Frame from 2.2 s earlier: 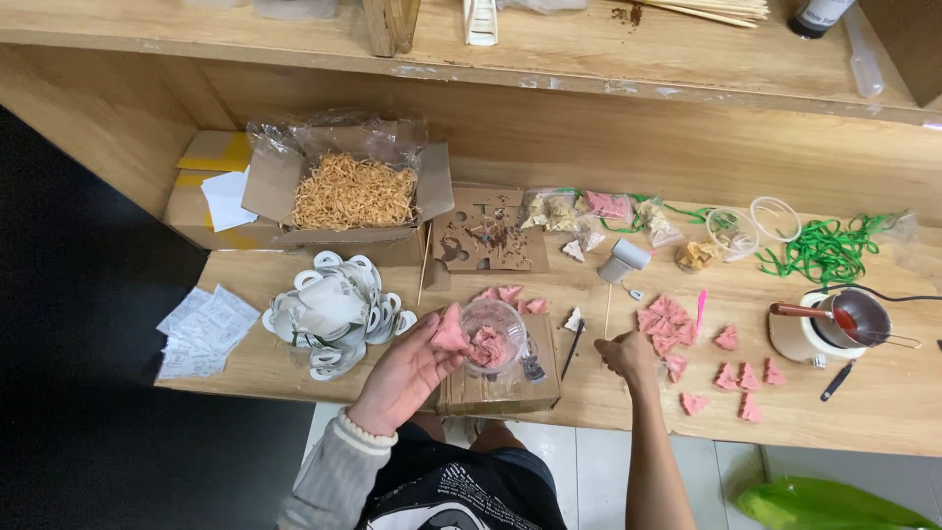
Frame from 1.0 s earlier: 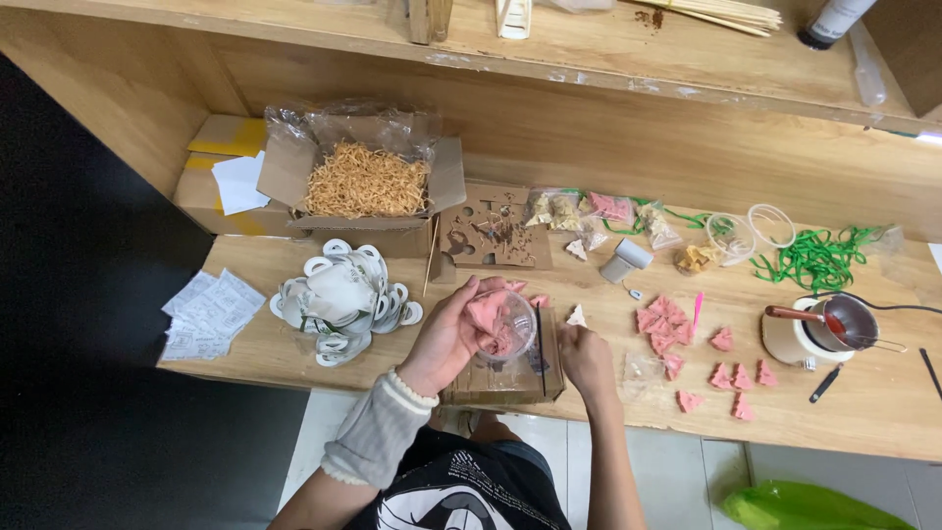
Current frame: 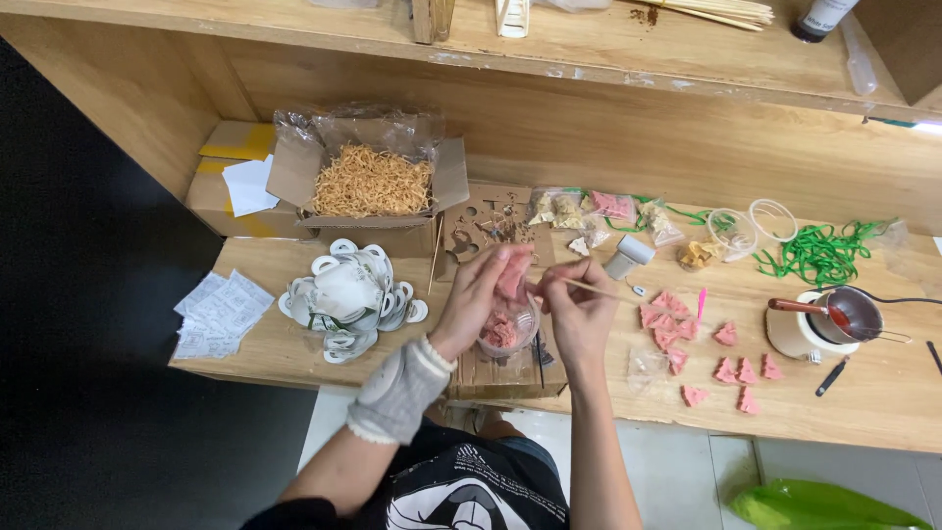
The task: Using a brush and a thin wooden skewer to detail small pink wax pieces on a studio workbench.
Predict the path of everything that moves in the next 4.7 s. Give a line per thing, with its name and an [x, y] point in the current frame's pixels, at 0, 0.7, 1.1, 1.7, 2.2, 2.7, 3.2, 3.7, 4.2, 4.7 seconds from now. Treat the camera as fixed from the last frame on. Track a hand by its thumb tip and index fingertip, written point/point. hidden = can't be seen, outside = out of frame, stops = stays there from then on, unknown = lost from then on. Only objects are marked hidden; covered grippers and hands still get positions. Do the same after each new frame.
pink tree-shaped wax piece: [512, 275] [512, 287] [507, 289] [505, 288] [503, 291] stops
thin wooden skewer: [592, 289] [622, 326] [608, 328] [601, 324] [597, 332] [602, 328] [598, 334] [584, 342] [580, 335] [588, 336]
left hand: [497, 247]/[527, 247] [500, 262]/[525, 271] [496, 263]/[520, 267] [494, 264]/[518, 267] [492, 264]/[516, 269] [494, 266]/[518, 269] [492, 265]/[517, 268] [484, 263]/[509, 263] stops
right hand: [551, 274]/[554, 277] [554, 288]/[554, 294] [544, 290]/[545, 298] [540, 288]/[540, 297] [535, 291]/[540, 299] [537, 293]/[540, 300] [539, 284]/[542, 293] [530, 287]/[531, 292] [532, 285]/[533, 289] [525, 288]/[527, 290]

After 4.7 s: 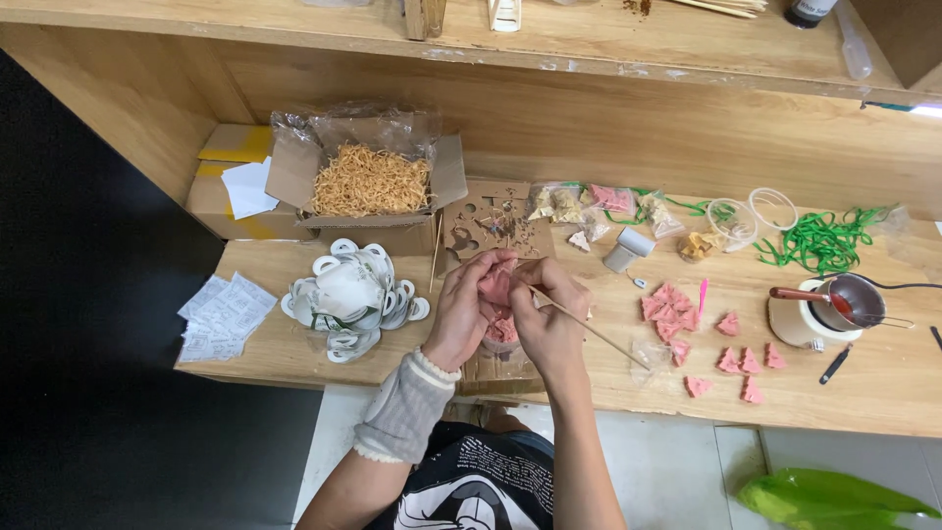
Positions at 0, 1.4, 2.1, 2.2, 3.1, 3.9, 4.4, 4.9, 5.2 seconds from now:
thin wooden skewer: [587, 327] [583, 312] [616, 312] [619, 299] [586, 345] [584, 339] [563, 332] [621, 320] [602, 327]
left hand: [482, 258]/[507, 256] [489, 259]/[514, 258] [467, 245]/[507, 242] [461, 242]/[505, 238] [491, 259]/[516, 249] [492, 257]/[517, 250] [500, 259]/[526, 255] [486, 255]/[514, 245] [494, 259]/[513, 249]
right hand: [523, 279]/[525, 282] [530, 274]/[532, 279] [560, 273]/[564, 267] [556, 277]/[555, 266] [532, 287]/[536, 289] [540, 283]/[540, 280] [522, 297]/[519, 281] [568, 278]/[554, 258] [541, 294]/[542, 291]

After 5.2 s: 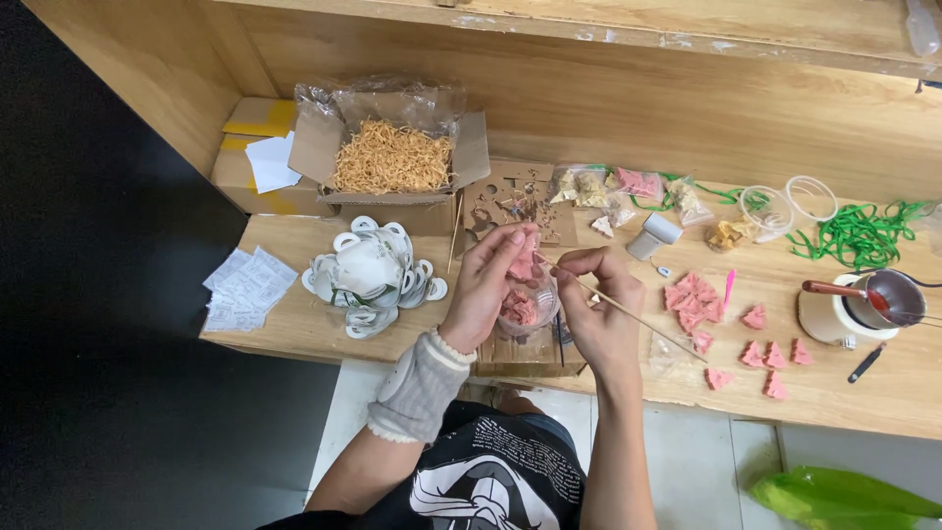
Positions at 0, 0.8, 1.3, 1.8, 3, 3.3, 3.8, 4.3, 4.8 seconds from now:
thin wooden skewer: [626, 312] [644, 271] [648, 269] [636, 268] [642, 286] [633, 280] [636, 288] [639, 278] [632, 282]
right hand: [564, 276]/[565, 273] [567, 250]/[565, 253] [572, 248]/[568, 257] [562, 252]/[555, 260] [567, 254]/[564, 262] [564, 254]/[557, 259] stops

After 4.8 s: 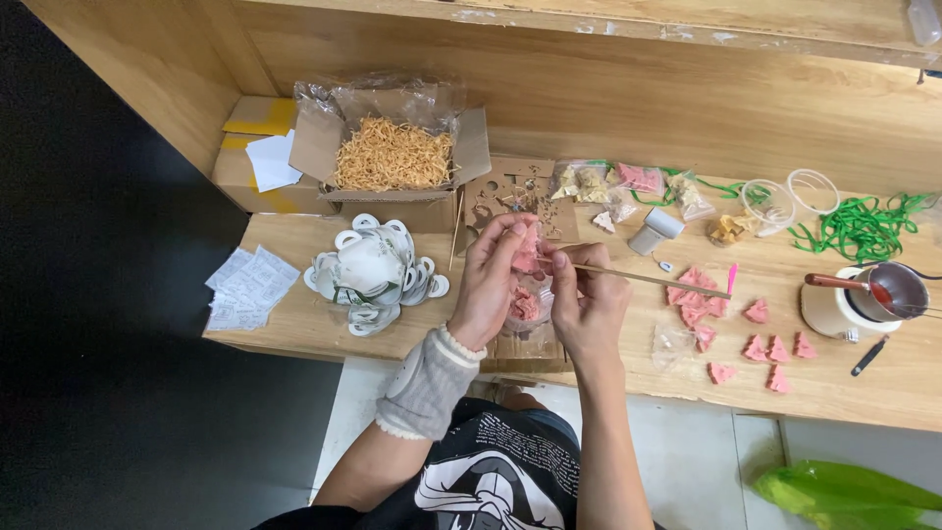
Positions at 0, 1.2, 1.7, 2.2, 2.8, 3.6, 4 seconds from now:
thin wooden skewer: [633, 277] [631, 278] [634, 280] [642, 292] [618, 308] stops
left hand: [515, 230]/[531, 223] [519, 230]/[532, 221] [518, 232]/[533, 225] [521, 249]/[533, 239] [514, 253]/[523, 243] [509, 254]/[520, 243] [501, 247]/[513, 236]
right hand: [559, 252]/[553, 255] [559, 255]/[559, 269] [561, 254]/[560, 267] [577, 257]/[575, 270] [560, 263]/[561, 281] [557, 263]/[557, 276] [554, 262]/[554, 274]

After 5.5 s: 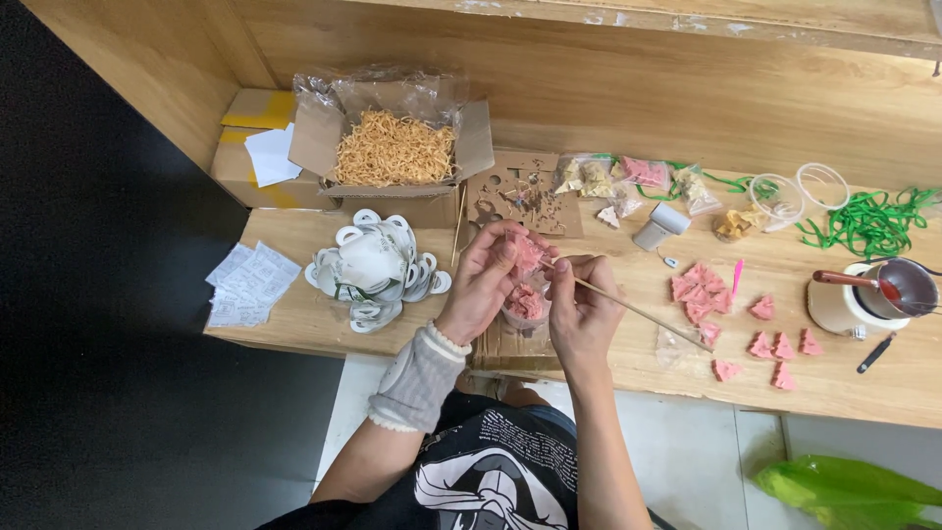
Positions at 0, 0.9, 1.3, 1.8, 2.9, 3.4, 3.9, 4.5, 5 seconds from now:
thin wooden skewer: [626, 305] [622, 300] [624, 297] [653, 282] [631, 302] stops
left hand: [510, 247]/[522, 235] [512, 249]/[524, 237] [512, 247]/[525, 237] [520, 260]/[521, 238] [527, 275]/[539, 253] [522, 274]/[532, 251] stops
right hand: [562, 260]/[564, 283] [551, 265]/[554, 283] [556, 265]/[558, 282] [591, 258]/[588, 265] [565, 278]/[565, 281] [557, 272]/[559, 279] stops

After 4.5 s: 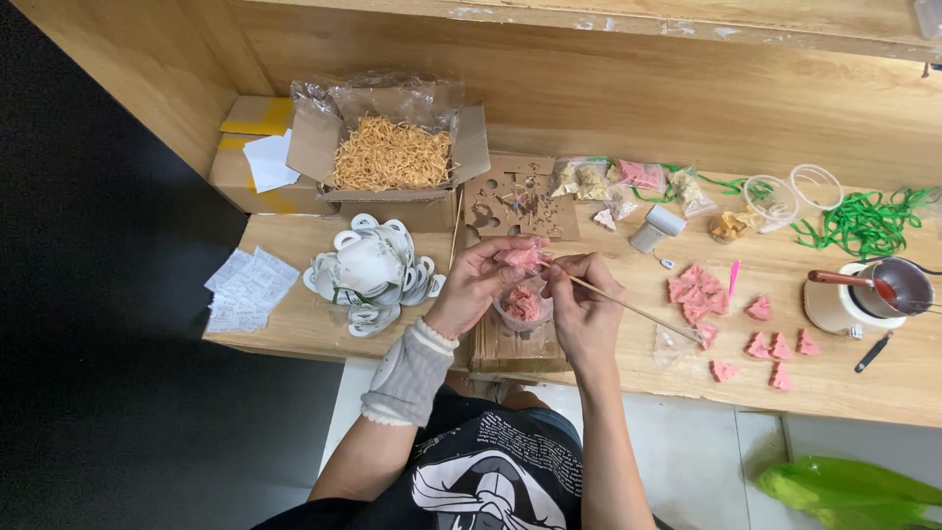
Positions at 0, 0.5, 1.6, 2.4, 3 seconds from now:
pink tree-shaped wax piece: [521, 258] [521, 258] [517, 263] [522, 279] [519, 283]
left hand: [518, 272]/[530, 245] [517, 272]/[530, 246] [518, 279]/[529, 252] [530, 287]/[523, 254] [536, 291]/[521, 257]

